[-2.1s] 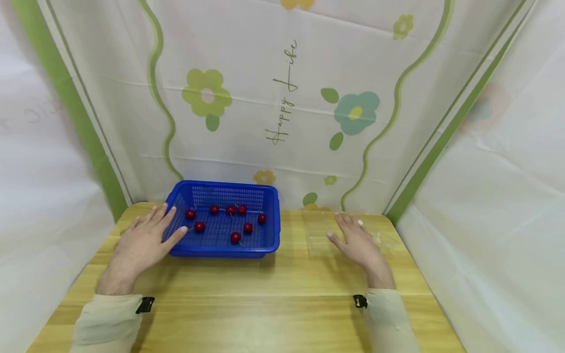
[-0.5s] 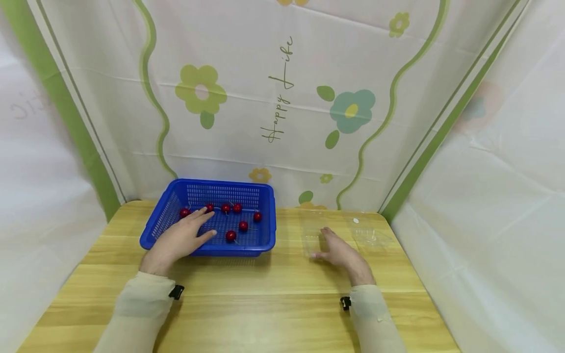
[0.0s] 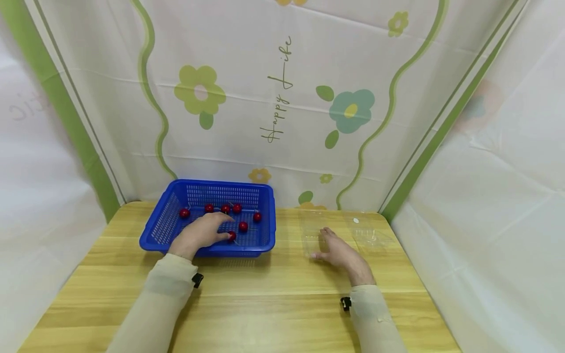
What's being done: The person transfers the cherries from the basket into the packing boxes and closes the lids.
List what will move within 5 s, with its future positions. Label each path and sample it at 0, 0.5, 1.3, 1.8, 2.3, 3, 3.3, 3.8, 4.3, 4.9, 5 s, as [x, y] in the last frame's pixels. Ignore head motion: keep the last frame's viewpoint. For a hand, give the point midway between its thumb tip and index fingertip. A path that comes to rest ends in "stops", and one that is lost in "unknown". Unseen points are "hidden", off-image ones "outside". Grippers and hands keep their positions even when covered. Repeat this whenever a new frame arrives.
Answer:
clear plastic clamshell box: [314, 234] [315, 234] [301, 243] stops
red cherry: [230, 235] [231, 236] [232, 234] [238, 223] [249, 217] [277, 225] [284, 229] [293, 236] [298, 244] [296, 249] [296, 249]
left hand: [230, 231] [234, 239] [234, 237] [238, 226] [252, 219] [281, 230] [289, 234] [297, 241] [299, 248] [299, 239] [296, 236]
right hand: [317, 245] [317, 245] [303, 252] stops

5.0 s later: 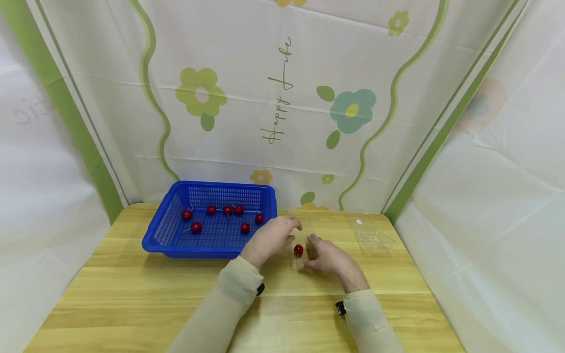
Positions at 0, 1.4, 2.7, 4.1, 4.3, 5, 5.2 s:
red cherry: [245, 227] hidden [248, 233] [260, 223] [263, 223] [282, 232] [286, 236]
left hand: [298, 237] [259, 222] [249, 237] [262, 226] [265, 226] [283, 236] [288, 240]

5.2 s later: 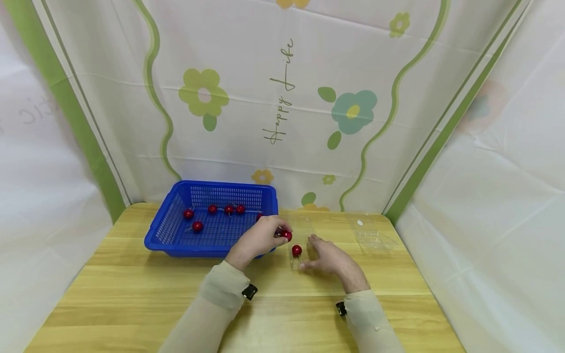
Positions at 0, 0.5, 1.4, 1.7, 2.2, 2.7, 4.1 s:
red cherry: [287, 235] [294, 239] [299, 244] stops
left hand: [289, 239] [297, 244] [303, 254] [303, 248] [292, 232] [273, 223] [213, 210]

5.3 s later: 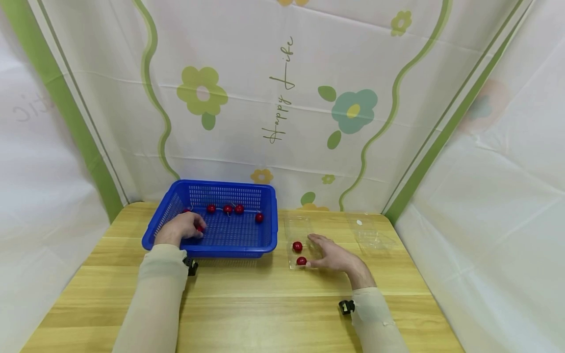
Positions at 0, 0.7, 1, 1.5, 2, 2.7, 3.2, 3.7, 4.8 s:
red cherry: [200, 229] [213, 224] [221, 223] [240, 222] [257, 222] [281, 225] [295, 228] [299, 233] [305, 250]
left hand: [202, 234] [213, 230] [223, 229] [242, 228] [262, 226] [286, 231] [301, 234] [304, 238] [308, 233]

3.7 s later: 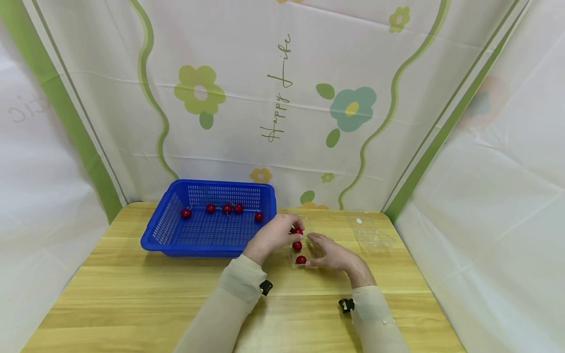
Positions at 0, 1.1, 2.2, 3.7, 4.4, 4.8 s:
red cherry: [298, 232] [305, 248] stops
left hand: [303, 237] [307, 232] [267, 211] [204, 207] [195, 212] [196, 214]

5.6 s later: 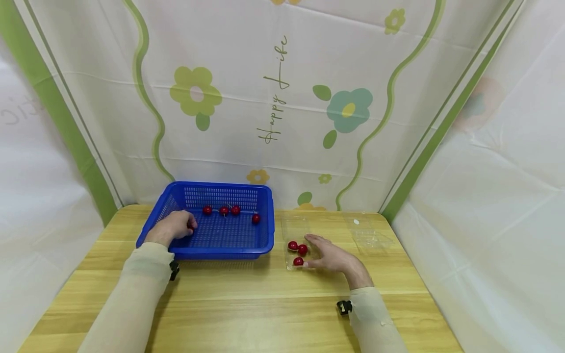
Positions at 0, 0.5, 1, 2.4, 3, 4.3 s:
red cherry: [190, 227] [199, 227] [214, 226] [249, 229] [262, 229] [292, 242]
left hand: [190, 232] [200, 229] [215, 228] [251, 231] [265, 231] [296, 248]

